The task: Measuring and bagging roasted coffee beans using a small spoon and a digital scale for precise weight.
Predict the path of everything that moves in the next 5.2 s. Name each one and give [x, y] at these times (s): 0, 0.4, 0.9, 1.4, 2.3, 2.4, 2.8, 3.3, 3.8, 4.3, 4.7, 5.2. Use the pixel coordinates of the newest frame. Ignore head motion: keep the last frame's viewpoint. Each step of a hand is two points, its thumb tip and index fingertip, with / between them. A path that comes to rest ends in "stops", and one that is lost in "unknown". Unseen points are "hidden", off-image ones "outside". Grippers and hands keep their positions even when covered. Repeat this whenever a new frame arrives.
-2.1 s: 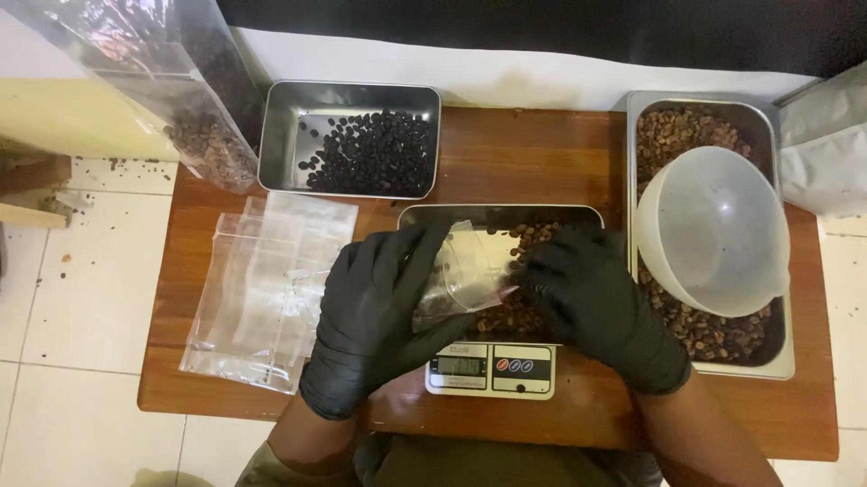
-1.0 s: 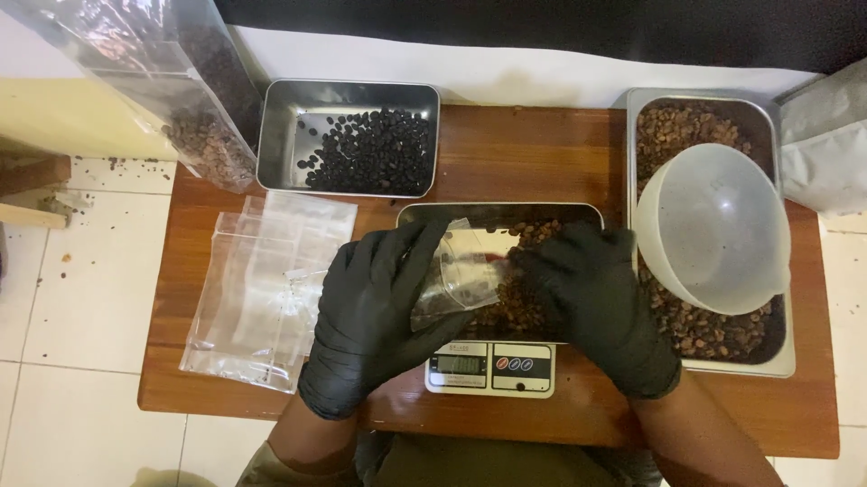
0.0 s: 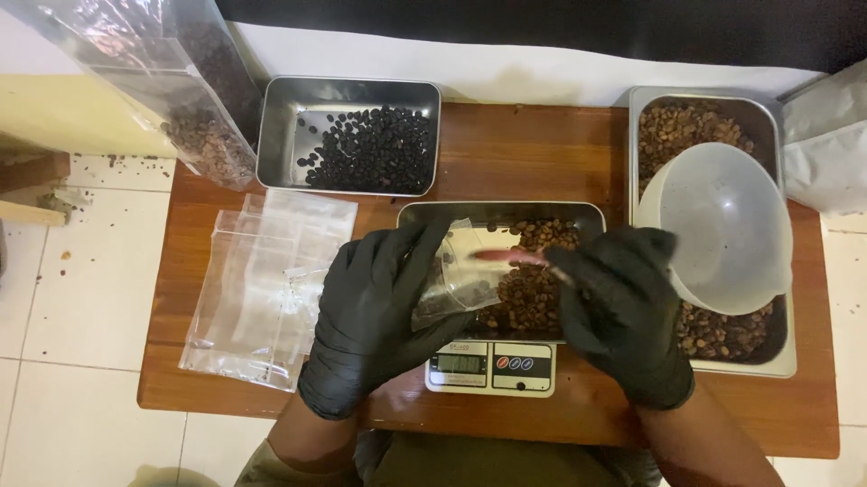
small clear zip bag: [447, 276] [447, 276] [446, 277] [446, 279] [446, 277] [446, 277] [446, 278] [439, 276] [436, 280] [447, 285] [402, 250] [412, 255]
small red spoon: [519, 256] [509, 290] [542, 261] [532, 236] [541, 266] [548, 247] [531, 233] [517, 266] [504, 299] [498, 276] [482, 235] [496, 257]
left hand: [472, 305]/[445, 216] [471, 305]/[443, 216] [473, 307]/[446, 219] [475, 311]/[446, 219] [474, 308]/[444, 217] [475, 309]/[444, 217] [473, 310]/[446, 216] [464, 309]/[436, 214] [464, 311]/[436, 212] [473, 316]/[446, 217] [439, 271]/[376, 189] [448, 277]/[392, 193]
right hand: [575, 266]/[553, 255] [527, 284]/[509, 281] [583, 258]/[569, 244] [563, 249]/[558, 236] [578, 267]/[567, 251] [593, 250]/[580, 230] [566, 253]/[556, 234] [505, 282]/[494, 275] [527, 285]/[517, 285] [544, 287]/[527, 275] [532, 275]/[501, 236] [482, 294]/[462, 287]

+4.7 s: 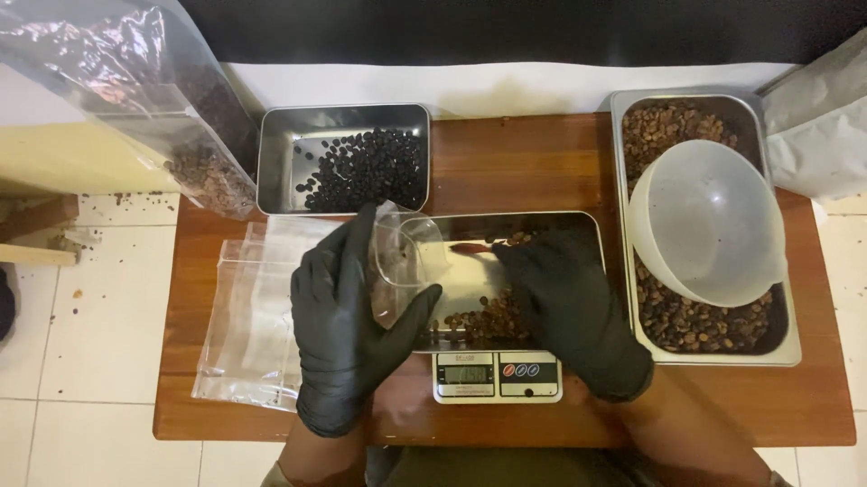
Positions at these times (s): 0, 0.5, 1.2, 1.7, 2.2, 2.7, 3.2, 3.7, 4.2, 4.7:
small clear zip bag: [398, 268] [409, 272] [425, 286] [429, 289] [430, 289] [432, 290] [440, 298] [440, 296] [446, 305] [444, 306]
small red spoon: [477, 248] [491, 268] [514, 299] [510, 237] [487, 302] [524, 294] [495, 265] [540, 285] [533, 267] [533, 286]
left hand: [435, 285]/[370, 212] [445, 291]/[385, 214] [452, 306]/[408, 227] [456, 311]/[415, 229] [451, 310]/[414, 228] [458, 313]/[420, 230] [465, 321]/[430, 236] [465, 321]/[430, 235] [469, 332]/[439, 243] [471, 333]/[437, 243]
right hand: [528, 282]/[495, 247] [481, 305]/[461, 299] [542, 275]/[527, 278] [553, 252]/[533, 234] [518, 295]/[497, 286] [545, 284]/[542, 285] [548, 263]/[523, 251] [568, 282]/[557, 275] [576, 257]/[555, 250] [558, 278]/[548, 281]

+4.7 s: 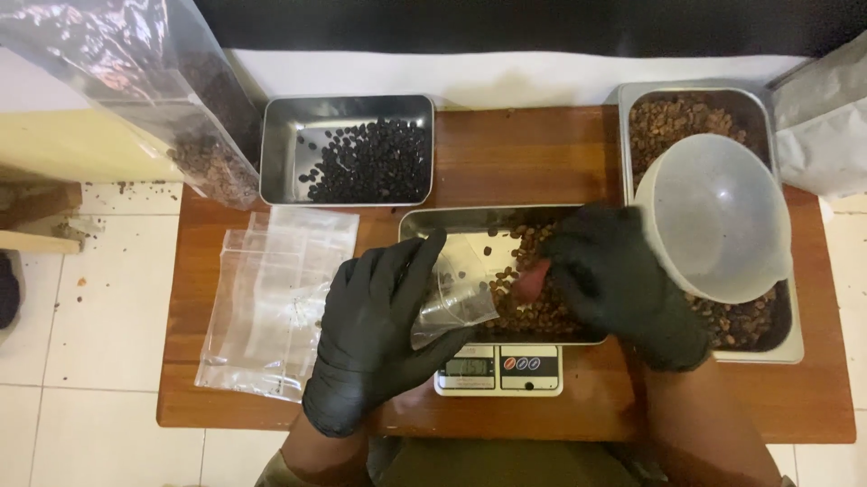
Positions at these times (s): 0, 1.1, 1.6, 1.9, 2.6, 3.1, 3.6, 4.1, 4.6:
small red spoon: [535, 277] [568, 247] [548, 274] [525, 269] [520, 296] [547, 250] [523, 231] [526, 291] [521, 277]
right hand: [561, 270]/[550, 273] [603, 250]/[580, 229] [572, 271]/[559, 262] [573, 258]/[554, 251] [544, 288]/[526, 286] [585, 248]/[567, 230] [568, 255]/[539, 225] [550, 282]/[543, 276] [565, 273]/[545, 260]

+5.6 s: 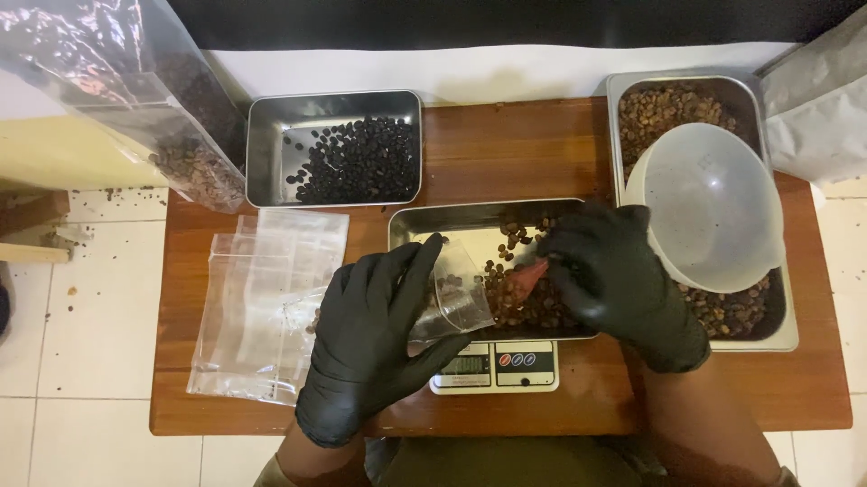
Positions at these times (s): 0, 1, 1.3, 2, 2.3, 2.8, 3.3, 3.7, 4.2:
small red spoon: [531, 273] [512, 297] [535, 265] [500, 237] [505, 296] [539, 247] [532, 236] [511, 298] [519, 262]
right hand: [558, 268]/[541, 266] [532, 292]/[526, 292] [569, 262]/[548, 258] [523, 253]/[539, 262] [530, 283]/[519, 280] [576, 245]/[561, 231] [569, 238]/[550, 232] [535, 290]/[519, 290] [567, 268]/[545, 253]

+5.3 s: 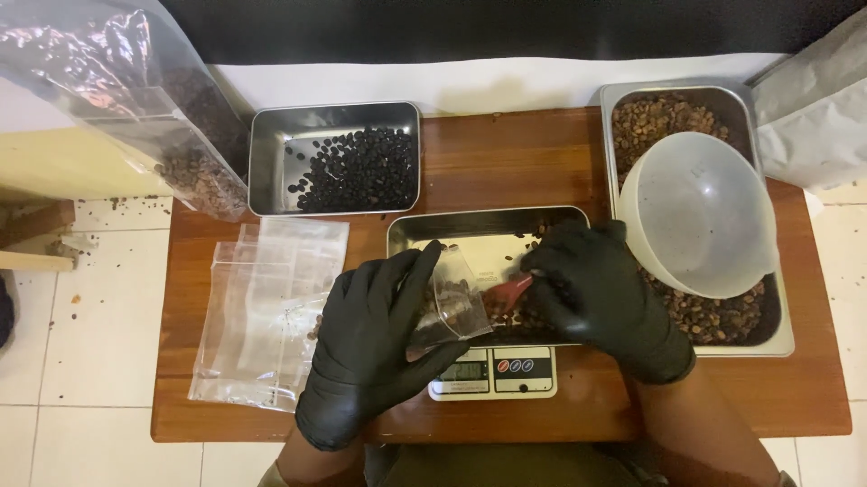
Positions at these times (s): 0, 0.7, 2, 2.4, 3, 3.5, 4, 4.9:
small red spoon: [513, 288] [556, 240] [527, 250] [496, 294] [530, 263] [511, 244] [508, 300] [513, 278]
right hand: [538, 286]/[527, 273] [590, 231]/[572, 230] [565, 257]/[557, 243] [510, 306]/[506, 297] [559, 262]/[548, 249] [535, 259]/[521, 233] [528, 293]/[508, 288] [549, 273]/[545, 273]

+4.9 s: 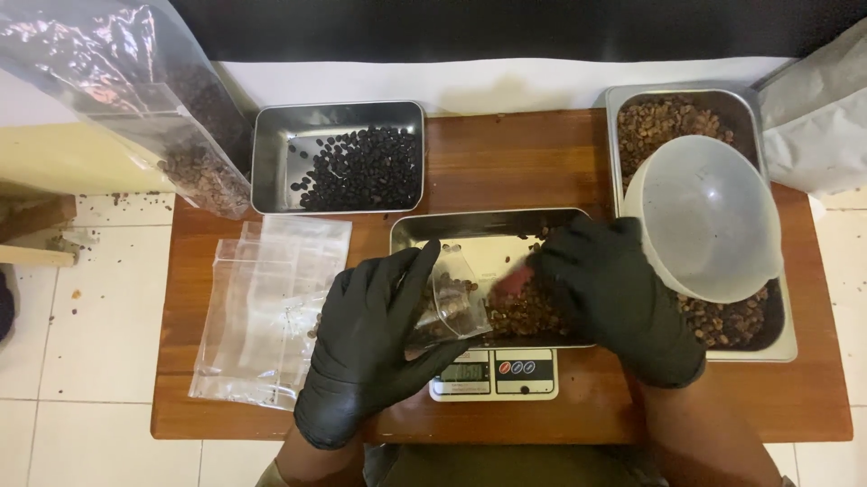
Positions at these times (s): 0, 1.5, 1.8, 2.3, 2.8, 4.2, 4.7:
small clear zip bag: [443, 302] [444, 302] [444, 301] [444, 304] [377, 280] [407, 273] [423, 282]
small red spoon: [516, 280] [516, 307] [512, 298] [517, 253] [523, 247] [468, 306] [515, 263]
left hand: [467, 337]/[435, 245] [467, 337]/[435, 244] [469, 337]/[436, 245] [468, 338]/[436, 246] [413, 301]/[345, 242] [450, 316]/[395, 215] [455, 317]/[421, 225]
right hand: [553, 275]/[548, 275] [539, 302]/[549, 308] [536, 291]/[525, 291] [562, 263]/[545, 254] [554, 261]/[516, 230] [507, 310]/[487, 304] [549, 259]/[536, 248]

